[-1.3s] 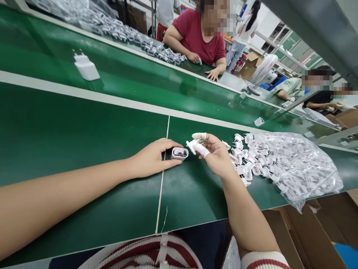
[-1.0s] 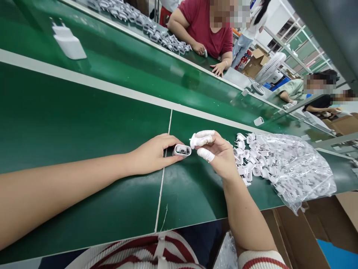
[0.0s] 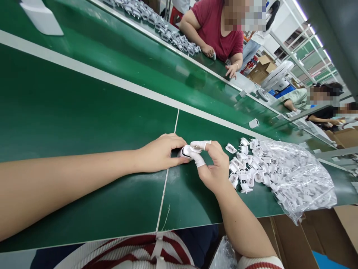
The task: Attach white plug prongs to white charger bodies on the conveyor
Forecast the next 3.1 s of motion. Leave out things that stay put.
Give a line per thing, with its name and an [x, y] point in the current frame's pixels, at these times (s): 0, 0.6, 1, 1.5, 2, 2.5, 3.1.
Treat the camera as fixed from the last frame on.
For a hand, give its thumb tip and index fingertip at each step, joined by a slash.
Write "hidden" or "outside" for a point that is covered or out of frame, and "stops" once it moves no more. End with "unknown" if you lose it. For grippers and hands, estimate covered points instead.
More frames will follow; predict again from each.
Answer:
white charger body: [186, 152] [184, 153] [186, 155] [225, 154] [192, 79] [218, 85] [218, 85]
white plug prong cap: [188, 150] [186, 150] [189, 154] [233, 147] [191, 71] [214, 74] [214, 74]
white charger body: [254, 123] [254, 123] [254, 123] [254, 123] [254, 123] [220, 113] [194, 127]
left hand: [192, 160]/[190, 156] [190, 160]/[188, 155] [192, 161]/[188, 156] [195, 143]/[192, 135] [169, 80]/[153, 70] [227, 118]/[220, 103] [209, 135]/[205, 126]
right hand: [195, 151]/[190, 146] [194, 153]/[191, 149] [197, 156]/[192, 151] [206, 145]/[214, 127] [225, 156]/[219, 146] [210, 150]/[210, 145] [211, 147]/[216, 137]

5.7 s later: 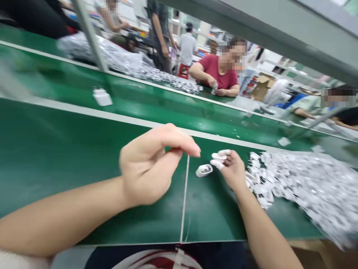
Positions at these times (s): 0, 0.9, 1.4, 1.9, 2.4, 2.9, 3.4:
white charger body: [204, 170] [204, 170] [201, 170] [202, 169] [207, 169] [181, 120] [178, 120]
white plug prong cap: [216, 159] [210, 163] [204, 165] [204, 165] [211, 165] [181, 116] [178, 115]
left hand: [182, 149]/[196, 155] [207, 176]/[207, 173] [207, 175]/[205, 175] [206, 175]/[205, 175] [210, 171]/[208, 166] [186, 119]/[180, 118] [226, 131]/[224, 123]
right hand: [211, 162]/[221, 155] [213, 165]/[212, 163] [208, 167]/[203, 167] [212, 169]/[204, 167] [214, 165]/[218, 146] [243, 165]/[245, 158] [242, 164]/[238, 157]

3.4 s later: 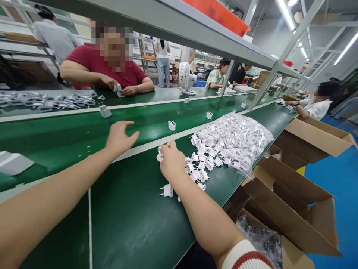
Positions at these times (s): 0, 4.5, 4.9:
white charger body: [172, 126] hidden [98, 233]
white plug prong cap: [161, 152] [137, 176] [125, 185]
right hand: [167, 159]/[161, 153] [138, 185]/[138, 175] [118, 194]/[125, 185]

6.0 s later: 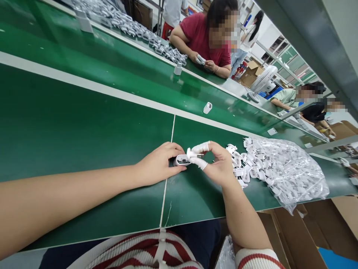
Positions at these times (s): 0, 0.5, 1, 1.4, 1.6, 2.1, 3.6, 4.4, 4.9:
white charger body: [182, 160] [180, 160] [182, 159] [174, 122] [151, 86] outside stops
white plug prong cap: [191, 155] [182, 157] [184, 156] [174, 115] [151, 80] outside stops
white charger body: [208, 108] [208, 108] [208, 108] [208, 108] [208, 108] [167, 96] [182, 158] [179, 155] [164, 112]
white plug prong cap: hidden hidden hidden hidden [211, 165] [205, 139] [186, 154] [182, 152] [164, 106]
left hand: [188, 167]/[187, 162] [187, 165]/[186, 162] [187, 166]/[187, 161] [182, 127]/[177, 121] [163, 90]/[154, 88] [184, 99]/[173, 94] [189, 161]/[185, 158] [191, 161]/[187, 155] [182, 117]/[175, 113]
right hand: [191, 157]/[194, 152] [189, 158]/[184, 155] [191, 159]/[183, 157] [211, 174]/[213, 145] [228, 173]/[219, 158] [217, 147]/[215, 136] [192, 154]/[186, 153] [194, 157]/[185, 152] [203, 146]/[208, 131]

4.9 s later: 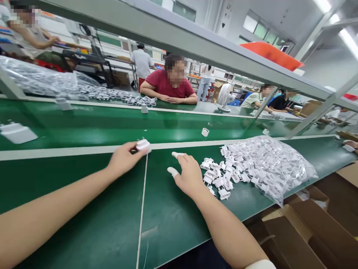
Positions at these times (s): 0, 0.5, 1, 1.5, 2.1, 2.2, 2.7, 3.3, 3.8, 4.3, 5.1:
white charger body: [144, 147] [95, 131] stops
white plug prong cap: [142, 142] [91, 125] [91, 125] [91, 125] [91, 125] [91, 125] [91, 125] [91, 125] [91, 125] [91, 125] hidden
white charger body: [205, 132] [205, 132] [197, 133] [177, 146] [121, 200] [123, 192] [118, 186] [103, 189] [87, 193] [96, 195] [124, 134]
white plug prong cap: hidden hidden [196, 156] [186, 161] [48, 218] [50, 202] [26, 191] hidden outside [88, 191] [121, 129]
left hand: [148, 150]/[144, 148] [145, 127]/[132, 125] [196, 136]/[190, 129] [178, 149]/[176, 144] [163, 197]/[156, 174] [160, 189]/[157, 179] [157, 187]/[158, 180] [157, 187]/[161, 181] [158, 186]/[160, 181] [159, 187]/[163, 179] [127, 136]/[123, 132]
right hand: [172, 168]/[174, 153] [197, 170]/[192, 164] [187, 172]/[182, 169] [189, 162]/[184, 160] [158, 171]/[167, 168] [160, 167]/[166, 165] [160, 175]/[161, 169] [159, 177]/[155, 176] [163, 177]/[158, 179] [165, 181]/[160, 179] [188, 172]/[182, 162]

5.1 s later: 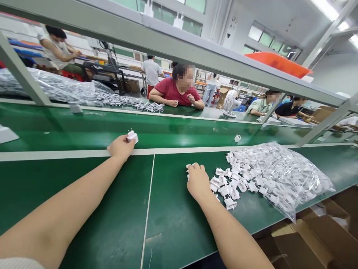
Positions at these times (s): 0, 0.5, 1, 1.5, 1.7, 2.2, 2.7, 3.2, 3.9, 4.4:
white charger body: [133, 138] [71, 143] [71, 143] [71, 143] [71, 143] [71, 143] [71, 143] [71, 143] [71, 143] hidden
white plug prong cap: [131, 134] [68, 136] [68, 136] [68, 136] [68, 136] [68, 136] [68, 136] [68, 136] hidden hidden
white plug prong cap: [189, 172] [178, 176] [169, 181] [168, 184] [168, 184] [169, 184] [168, 182] [166, 182] hidden hidden
left hand: [136, 140]/[132, 136] [167, 188]/[162, 192] [172, 213]/[177, 194] [170, 203]/[175, 198] [170, 202]/[174, 198] [169, 203]/[175, 195] [166, 198]/[171, 195] stops
right hand: [193, 178]/[187, 167] [179, 182]/[175, 170] [172, 194]/[162, 177] [172, 197]/[161, 187] [171, 197]/[160, 185] [170, 198]/[160, 185] [165, 197]/[163, 176] [163, 199]/[160, 180] [158, 204]/[158, 191] [158, 205]/[159, 191]

